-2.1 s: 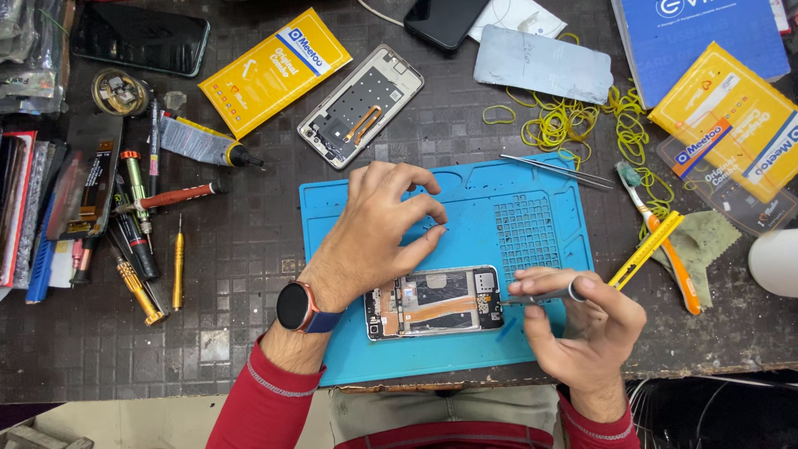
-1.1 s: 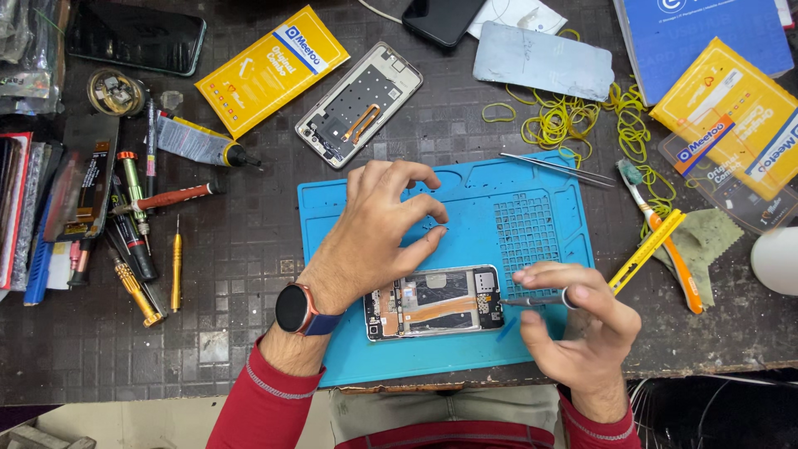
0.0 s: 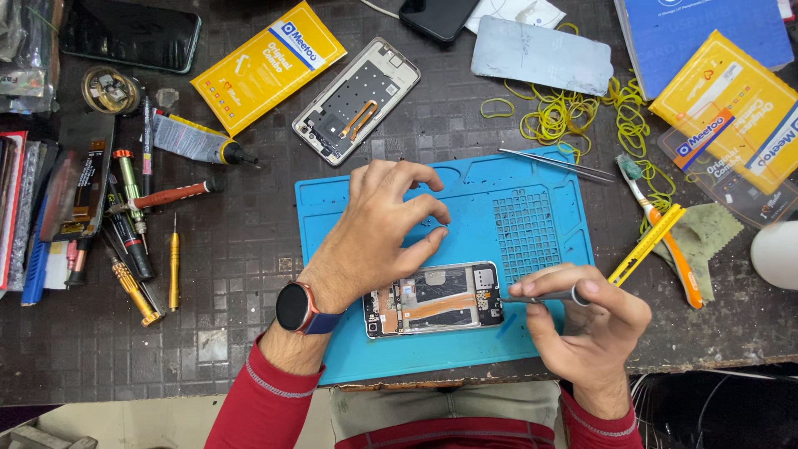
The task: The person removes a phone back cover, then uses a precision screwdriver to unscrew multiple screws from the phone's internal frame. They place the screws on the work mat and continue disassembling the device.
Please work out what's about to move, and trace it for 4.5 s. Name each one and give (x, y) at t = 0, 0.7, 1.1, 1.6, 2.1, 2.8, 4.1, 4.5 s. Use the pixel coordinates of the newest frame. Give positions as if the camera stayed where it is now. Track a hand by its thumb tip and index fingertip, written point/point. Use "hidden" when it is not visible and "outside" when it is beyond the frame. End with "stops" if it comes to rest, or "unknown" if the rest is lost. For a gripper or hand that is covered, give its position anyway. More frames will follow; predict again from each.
silver precision screwdriver: (546, 296) (573, 292) (599, 285) (610, 285) (669, 288) (601, 221) (592, 236) (592, 236)
yellow utility knife: (647, 246) (647, 246) (647, 246) (647, 246) (647, 246) (647, 246) (640, 216) (673, 234)
left hand: (441, 237)/(439, 224) (482, 304)/(480, 291) (445, 254)/(445, 243) (419, 220)/(415, 213) (423, 225)/(417, 219) (428, 230)/(423, 223) (447, 254)/(441, 245) (451, 260)/(444, 251)
right hand: (528, 302)/(588, 281) (548, 289)/(630, 283) (577, 276)/(666, 278) (595, 277)/(680, 281) (648, 284)/(758, 289) (590, 226)/(625, 182) (615, 258)/(643, 232) (640, 265)/(655, 251)

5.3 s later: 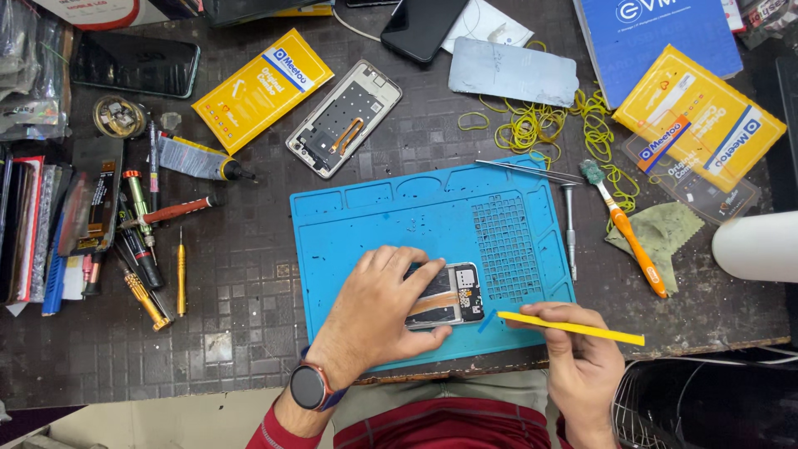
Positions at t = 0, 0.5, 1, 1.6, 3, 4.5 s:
yellow utility knife: (571, 328) (543, 329) (540, 342) (521, 383) (554, 269) (607, 235)
right hand: (549, 324)/(547, 311) (525, 328)/(531, 316) (517, 338)/(528, 327) (498, 374)/(510, 374) (518, 302)/(561, 261) (493, 310)/(500, 310)

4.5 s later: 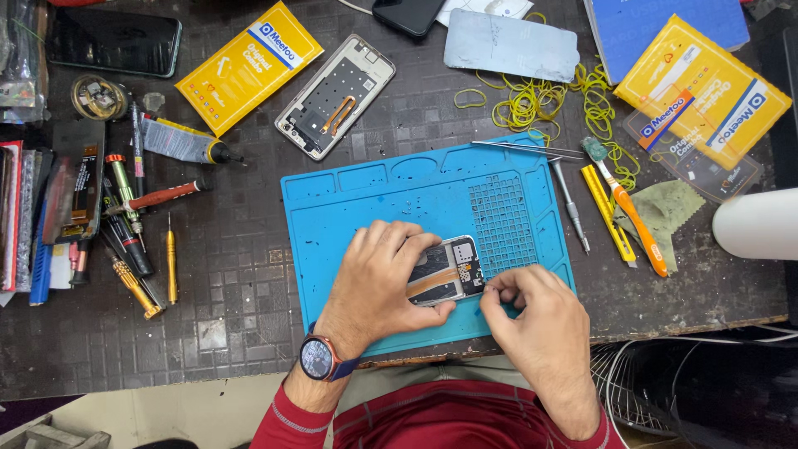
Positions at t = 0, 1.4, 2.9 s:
opened phone with copper flex cable: (424, 276) (418, 290) (425, 259)
left hand: (448, 305)/(429, 240) (438, 324)/(430, 260) (441, 262)/(443, 220)
right hand: (490, 293)/(498, 293) (470, 315)/(466, 303) (478, 328)/(482, 317)

